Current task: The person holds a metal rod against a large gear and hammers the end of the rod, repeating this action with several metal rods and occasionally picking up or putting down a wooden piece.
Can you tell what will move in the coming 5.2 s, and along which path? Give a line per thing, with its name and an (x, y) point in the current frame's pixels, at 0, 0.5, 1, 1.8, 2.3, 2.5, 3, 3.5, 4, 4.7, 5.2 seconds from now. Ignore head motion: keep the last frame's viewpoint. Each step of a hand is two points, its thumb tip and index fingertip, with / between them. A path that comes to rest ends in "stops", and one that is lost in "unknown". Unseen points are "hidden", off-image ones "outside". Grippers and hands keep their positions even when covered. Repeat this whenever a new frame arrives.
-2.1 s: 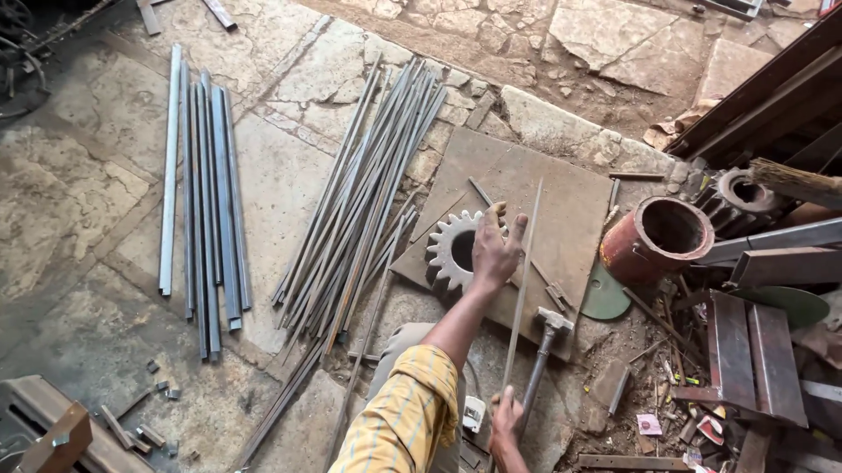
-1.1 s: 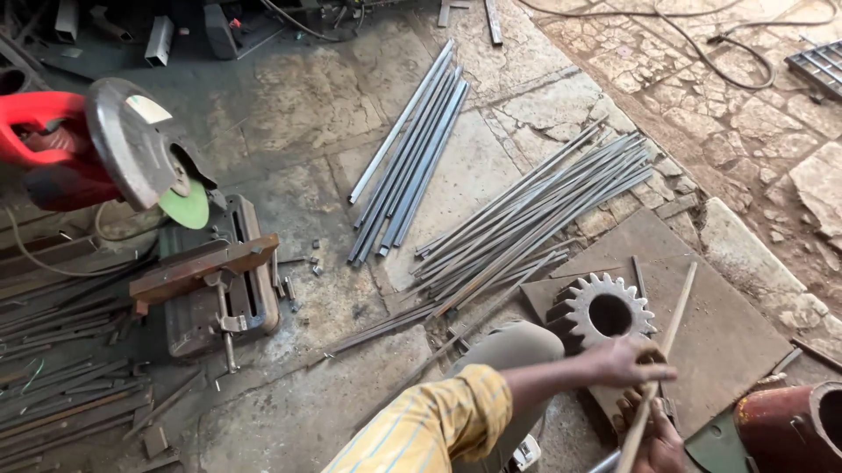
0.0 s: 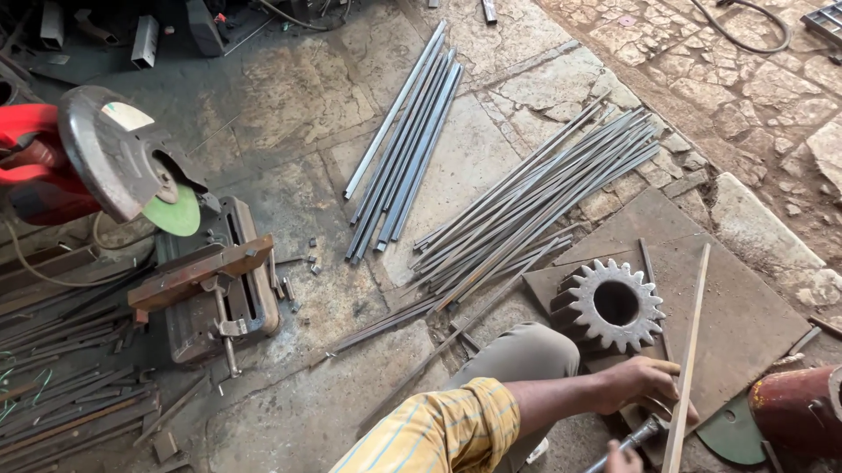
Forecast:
long square metal rod: (689, 355) (698, 366) (698, 376) (711, 356) (715, 353) (719, 348) (739, 352) (754, 365) (774, 365) (750, 348) (749, 348)
metal-handled hammer: (625, 447) (615, 444) (644, 450) (679, 458) (680, 463) (678, 462) (680, 458) (683, 449) (684, 464) (643, 404) (645, 414)
left hand: (672, 387)/(685, 393) (679, 382)/(702, 373) (687, 389)/(716, 376) (700, 377)/(739, 375) (700, 384)/(733, 405) (706, 380)/(728, 403) (732, 375)/(745, 408) (762, 389)/(781, 425) (776, 402)/(812, 420) (748, 366)/(775, 403) (762, 365)/(778, 421)
right hand: (625, 421)/(624, 425) (591, 425)/(594, 428) (628, 443)/(625, 468) (678, 443)/(670, 453) (683, 448)/(674, 453) (684, 449)/(673, 452) (686, 452)/(670, 456) (683, 443)/(672, 452) (684, 454)/(670, 457) (664, 445)/(677, 466) (653, 455)/outside

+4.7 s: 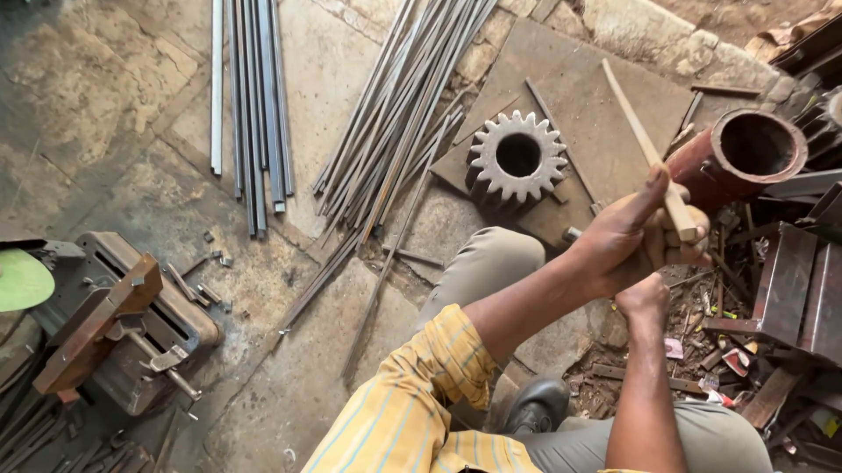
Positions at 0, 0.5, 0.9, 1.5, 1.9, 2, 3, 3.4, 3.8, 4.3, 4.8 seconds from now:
long square metal rod: (651, 155) (650, 155) (529, 211) (543, 180) (544, 180) (555, 176) (633, 192) (633, 192) (633, 192) (578, 193) (561, 225)
metal-handled hammer: (581, 242) (588, 249) (610, 290) (613, 273) (614, 276) stops
left hand: (652, 177)/(684, 201) (663, 171)/(691, 215) (515, 234)/(510, 250) (511, 215)/(505, 231) (518, 211)/(505, 204) (549, 183)/(538, 159) (722, 16)/outside (769, 40)/outside (540, 152)/(536, 165) (490, 241)/(488, 247) (482, 255)/(480, 269)
right hand: (610, 267)/(626, 276) (604, 279)/(625, 292) (615, 292)/(617, 302) (615, 283)/(616, 291) (616, 284)/(617, 291) (615, 281)/(616, 289) (620, 282)/(620, 294) (611, 283)/(612, 293) (609, 287)/(613, 294) stops

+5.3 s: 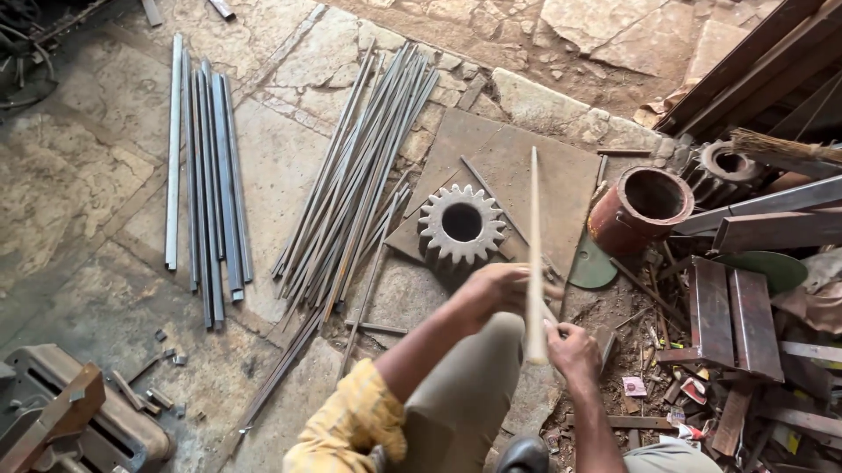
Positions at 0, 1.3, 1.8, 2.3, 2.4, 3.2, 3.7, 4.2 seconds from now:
long square metal rod: (535, 256) (540, 236) (442, 262) (421, 270) (415, 270) (393, 299) (437, 277) (522, 297)
metal-handled hammer: (549, 317) (550, 350) (540, 327) (561, 246) (523, 248) (517, 262) (513, 283) (514, 282)
left hand: (524, 269)/(546, 274) (559, 245)/(588, 229) (454, 285)/(453, 285) (396, 323)/(395, 315) (391, 326)/(391, 316) (356, 360)/(360, 346) (414, 325)/(414, 329) (484, 294)/(508, 286)
right hand: (550, 329)/(559, 330) (546, 344)/(547, 341) (536, 352)/(526, 359) (543, 291)/(540, 280) (525, 287)/(524, 280) (523, 295)/(525, 304) (525, 312)/(526, 323) (524, 310)/(525, 317)

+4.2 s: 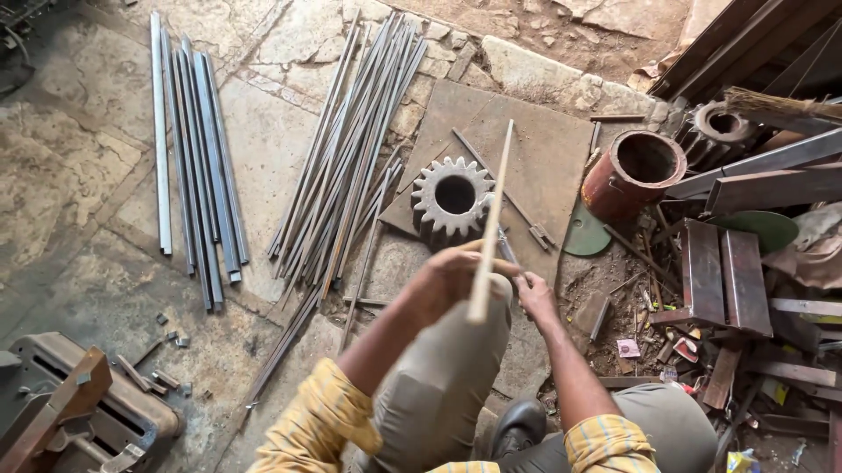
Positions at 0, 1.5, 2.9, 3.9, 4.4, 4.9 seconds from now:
long square metal rod: (493, 221) (561, 192) (440, 259) (452, 265) (274, 134) (315, 104)
metal-handled hammer: (507, 250) (503, 240) (528, 225) (514, 251) stops
left hand: (474, 255)/(498, 248) (562, 214)/(594, 241) (390, 325)/(383, 325) (447, 279)/(443, 274) (282, 171)/(297, 178) (362, 96)/(369, 106)
right hand: (517, 276)/(519, 283) (508, 284)/(522, 288) (530, 261)/(528, 280) (527, 281)/(531, 300) (525, 277)/(527, 296) (526, 272)/(527, 292)

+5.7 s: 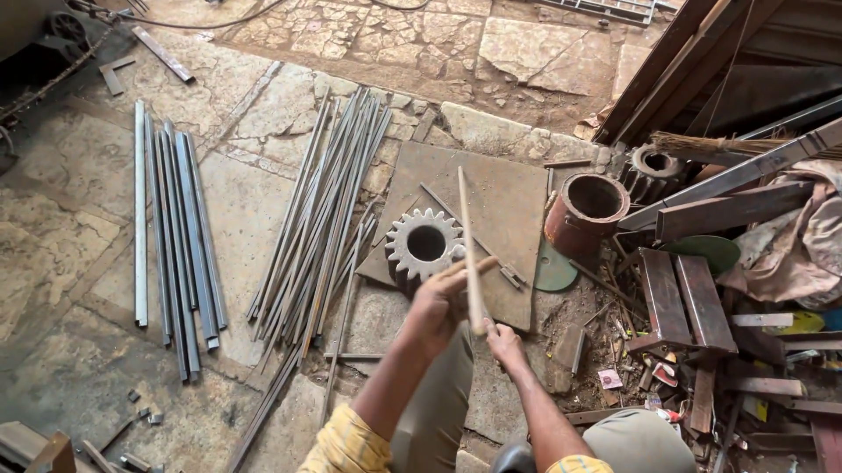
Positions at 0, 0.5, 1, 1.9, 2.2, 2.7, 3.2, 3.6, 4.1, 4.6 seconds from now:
long square metal rod: (470, 252) (489, 246) (487, 240) (482, 239) (487, 240) (495, 237) (495, 240) (498, 244) (495, 244) (485, 240)
left hand: (470, 270)/(485, 254) (496, 291)/(515, 266) (492, 280)/(519, 264) (490, 268)/(509, 282) (500, 268)/(528, 283) (515, 281)/(539, 277) (520, 292)/(541, 281) (526, 312)/(544, 283) (523, 314)/(543, 288) (501, 282)/(526, 282)
right hand: (486, 320)/(491, 339) (489, 326)/(488, 332) (493, 319)/(487, 321) (500, 315)/(489, 304) (489, 324)/(489, 321) (506, 306)/(488, 294) (532, 321)/(540, 310) (534, 328)/(548, 302) (533, 325)/(543, 315) (483, 325)/(480, 318)

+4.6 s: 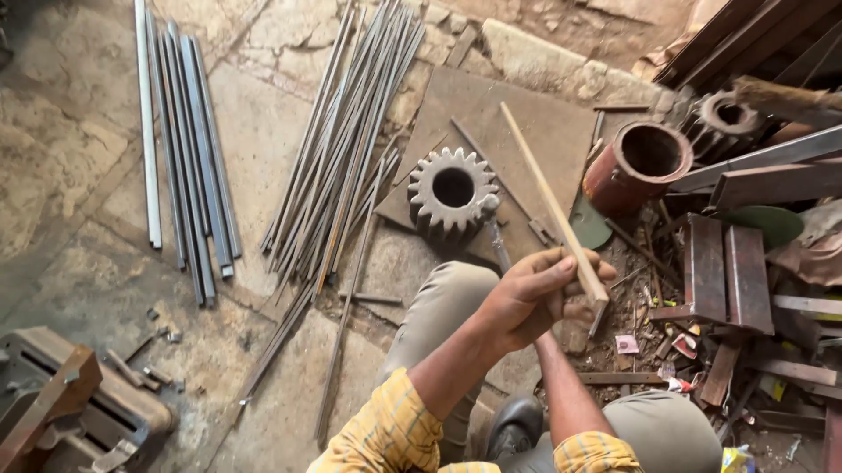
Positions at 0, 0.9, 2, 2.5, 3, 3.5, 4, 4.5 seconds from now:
long square metal rod: (553, 205) (517, 183) (372, 307) (351, 340) (348, 355) (391, 314) (409, 291) (425, 260)
metal-handled hammer: (500, 247) (499, 255) (541, 179) (535, 188) (497, 246) (507, 256) (541, 199) (511, 213)
left hand: (567, 257)/(595, 259) (527, 205)/(553, 246) (336, 364)/(332, 359) (306, 396)/(305, 388) (301, 423)/(297, 422) (406, 310)/(398, 306) (431, 273)/(422, 265) (422, 266)/(417, 260)
right hand: (518, 282)/(515, 274) (519, 305)/(522, 295) (534, 236)/(526, 244) (535, 239)/(529, 251) (511, 273)/(510, 298) (512, 289)/(520, 301) (544, 250)/(554, 246) (539, 253)/(543, 245)

